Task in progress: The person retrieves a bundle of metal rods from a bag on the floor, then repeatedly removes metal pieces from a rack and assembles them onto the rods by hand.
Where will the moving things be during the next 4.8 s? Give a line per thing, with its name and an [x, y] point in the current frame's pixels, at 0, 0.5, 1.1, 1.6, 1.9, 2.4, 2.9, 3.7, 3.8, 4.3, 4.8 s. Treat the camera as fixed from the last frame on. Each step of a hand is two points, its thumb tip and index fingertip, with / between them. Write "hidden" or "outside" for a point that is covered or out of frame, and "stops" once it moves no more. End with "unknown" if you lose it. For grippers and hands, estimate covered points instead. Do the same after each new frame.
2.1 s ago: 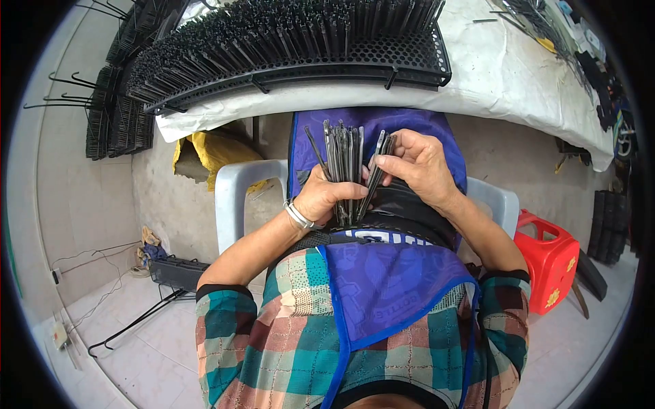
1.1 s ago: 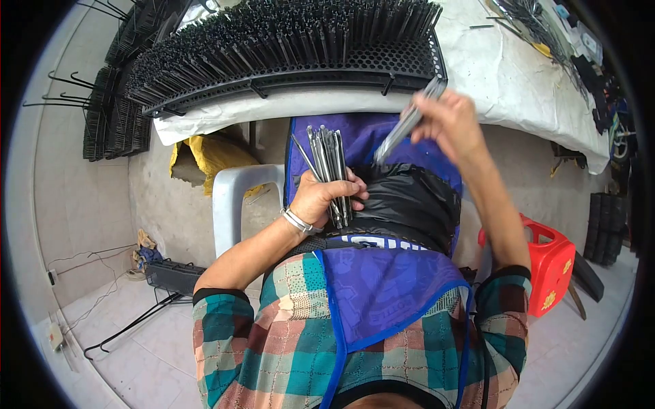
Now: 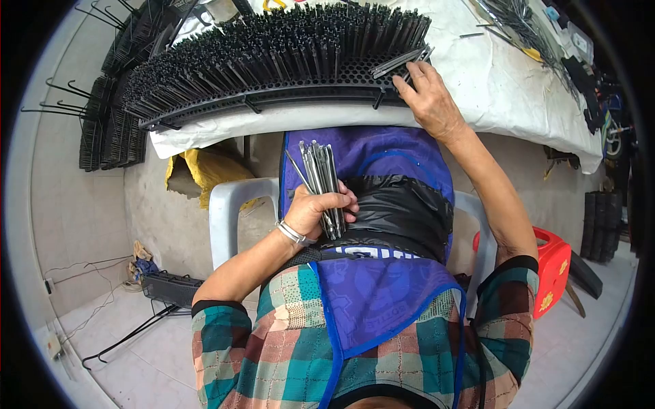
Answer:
large bundle of metal rods: [324, 188] [324, 188] [323, 187] [323, 187] [323, 187] [323, 187] [324, 188] [325, 188] [325, 188] [323, 188] [307, 176]
small bunch of metal rods: [401, 62] [376, 70] [376, 70] [376, 70] [376, 70] [407, 65] [434, 74] [447, 87] [437, 91] [415, 114] [369, 148]
few dark metal rods: hidden [431, 49] [389, 43] [367, 33] hidden hidden hidden hidden hidden hidden hidden
left hand: [348, 199]/[345, 191] [347, 200]/[345, 191] [347, 200]/[345, 191] [346, 199]/[344, 190] [346, 199]/[344, 190] [346, 199]/[345, 190] [347, 200]/[345, 191] [350, 200]/[347, 189] [350, 200]/[348, 191] [350, 198]/[347, 189] [335, 178]/[332, 166]
right hand: [412, 91]/[400, 74] [454, 44]/[453, 34] [400, 38]/[396, 29] [381, 26]/[380, 22] [376, 36]/[368, 16] [389, 91]/[381, 69] [395, 96]/[399, 84] [474, 72]/[469, 72] [463, 76]/[458, 77] [437, 93]/[432, 96] [402, 123]/[399, 122]

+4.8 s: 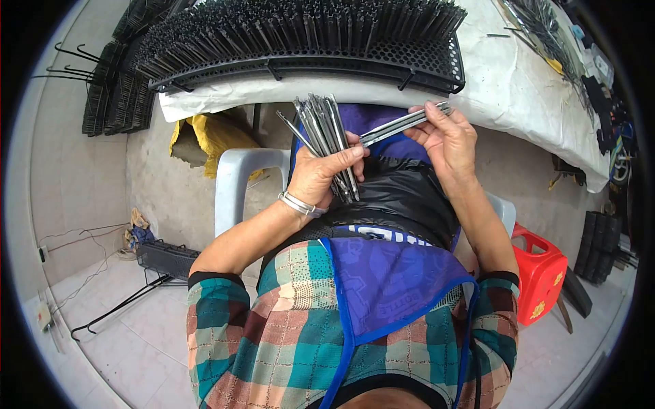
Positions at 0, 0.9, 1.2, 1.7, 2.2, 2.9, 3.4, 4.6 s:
large bundle of metal rods: [330, 146] [332, 152] [334, 155] [334, 154] [333, 155] [329, 153] [340, 161] [343, 164]
small bunch of metal rods: [404, 123] [473, 35] [466, 29] [454, 29] [429, 17] hidden hidden hidden
left hand: [361, 152]/[357, 139] [361, 162]/[354, 151] [361, 164]/[355, 153] [363, 165]/[355, 154] [361, 164]/[356, 154] [360, 163]/[353, 150] [367, 172]/[363, 159] [369, 179]/[365, 163]
right hand: [432, 106]/[429, 105] [489, 34]/[490, 32] [472, 27]/[475, 24] [460, 28]/[457, 21] [434, 6]/[437, 10] [413, 140]/[410, 122] [423, 110]/[423, 77] [397, 31]/[395, 9]

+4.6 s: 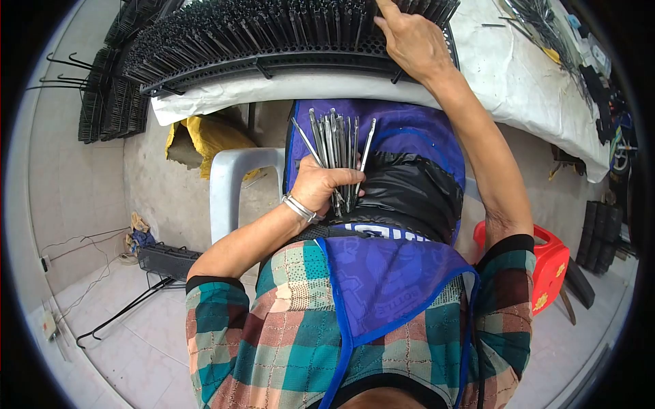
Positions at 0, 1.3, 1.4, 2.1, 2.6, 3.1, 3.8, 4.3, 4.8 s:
large bundle of metal rods: [337, 162] [339, 161] [340, 161] [340, 163] [348, 173] [345, 168] [327, 156] [322, 156] [342, 167]
small bunch of metal rods: hidden hidden hidden hidden hidden [385, 186] [431, 162] [352, 167] [374, 177]
left hand: [363, 176]/[359, 160] [363, 179]/[362, 164] [364, 179]/[363, 164] [365, 180]/[363, 164] [372, 199]/[377, 178] [371, 185]/[370, 169] [351, 156]/[352, 155] [355, 164]/[349, 147] [374, 187]/[369, 166]
right hand: [388, 23]/outside [410, 2]/outside outside [382, 23]/outside [372, 166]/[370, 136] [387, 174]/[393, 164] [428, 169]/[437, 155] [381, 202]/[376, 196] [387, 153]/[389, 144]

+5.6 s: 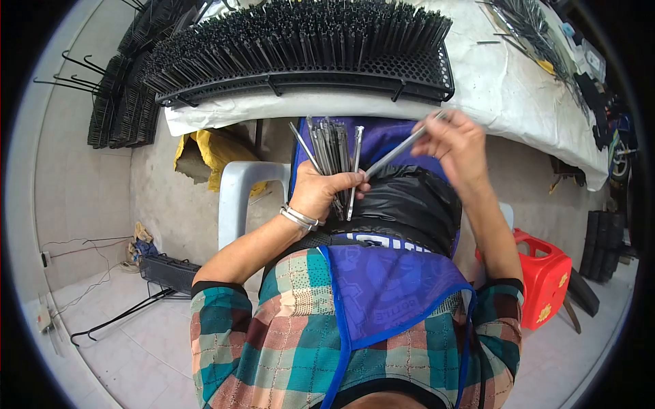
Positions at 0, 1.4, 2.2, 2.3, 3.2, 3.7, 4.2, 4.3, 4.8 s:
large bundle of metal rods: [332, 167] [336, 170] [336, 170] [337, 171] [348, 175] [344, 173] stops
small bunch of metal rods: [405, 145] [412, 38] [390, 30] [382, 38] hidden hidden hidden hidden hidden
small bunch of metal rods: hidden hidden hidden hidden [369, 182] [429, 46] [425, 43] [424, 40] [418, 40]
left hand: [360, 178]/[361, 170] [361, 178]/[361, 177] [361, 181]/[360, 177] [362, 180]/[363, 178] [372, 190]/[373, 180] [368, 182]/[367, 175] stops
right hand: [431, 121]/[426, 117] [423, 34]/[419, 26] [392, 19]/[397, 13] [391, 23]/[392, 13] [377, 154]/[377, 146] [470, 42]/[466, 41] [455, 34]/[454, 31] [455, 33]/[453, 31] [443, 31]/[444, 26]

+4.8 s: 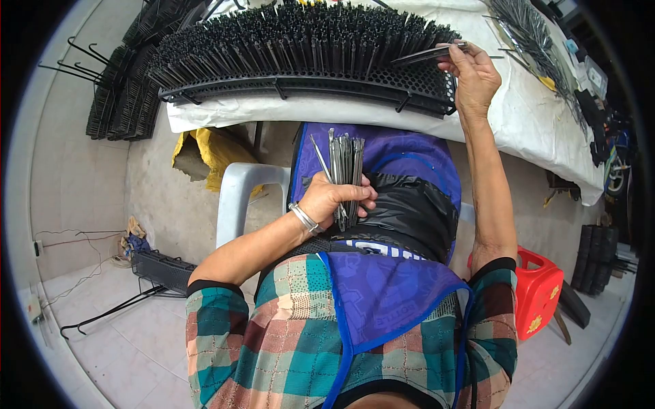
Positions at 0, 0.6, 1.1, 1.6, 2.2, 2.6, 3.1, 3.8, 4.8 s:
small bunch of metal rods: [428, 54] [395, 47] hidden hidden hidden hidden hidden hidden hidden
small bunch of metal rods: hidden hidden hidden [380, 188] [381, 187] [384, 191] [440, 79] [435, 66] [425, 57]
right hand: [454, 47]/[455, 41] [396, 35]/[397, 22] [403, 74]/[413, 56] [384, 171]/[385, 167] [391, 173]/[389, 172] [389, 177]/[387, 171] [463, 69]/[461, 69] [460, 63]/[458, 61] [440, 50]/[437, 44]

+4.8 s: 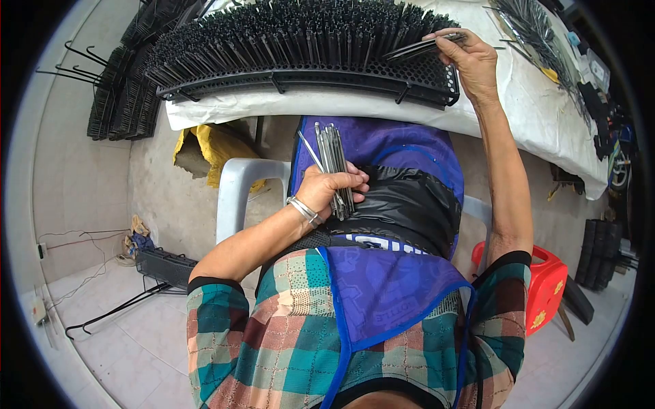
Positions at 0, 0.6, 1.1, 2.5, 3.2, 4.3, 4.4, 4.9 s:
small bunch of metal rods: [424, 47] [420, 47] [418, 51] [418, 48] [411, 43] [391, 38] [389, 37] hidden
right hand: [438, 39]/[436, 33] [435, 38]/[432, 32] [434, 41]/[432, 36] [428, 40]/[427, 35] [415, 37]/[412, 32] [395, 25]/[401, 19] [393, 20]/[399, 14] [400, 16]/[401, 17]

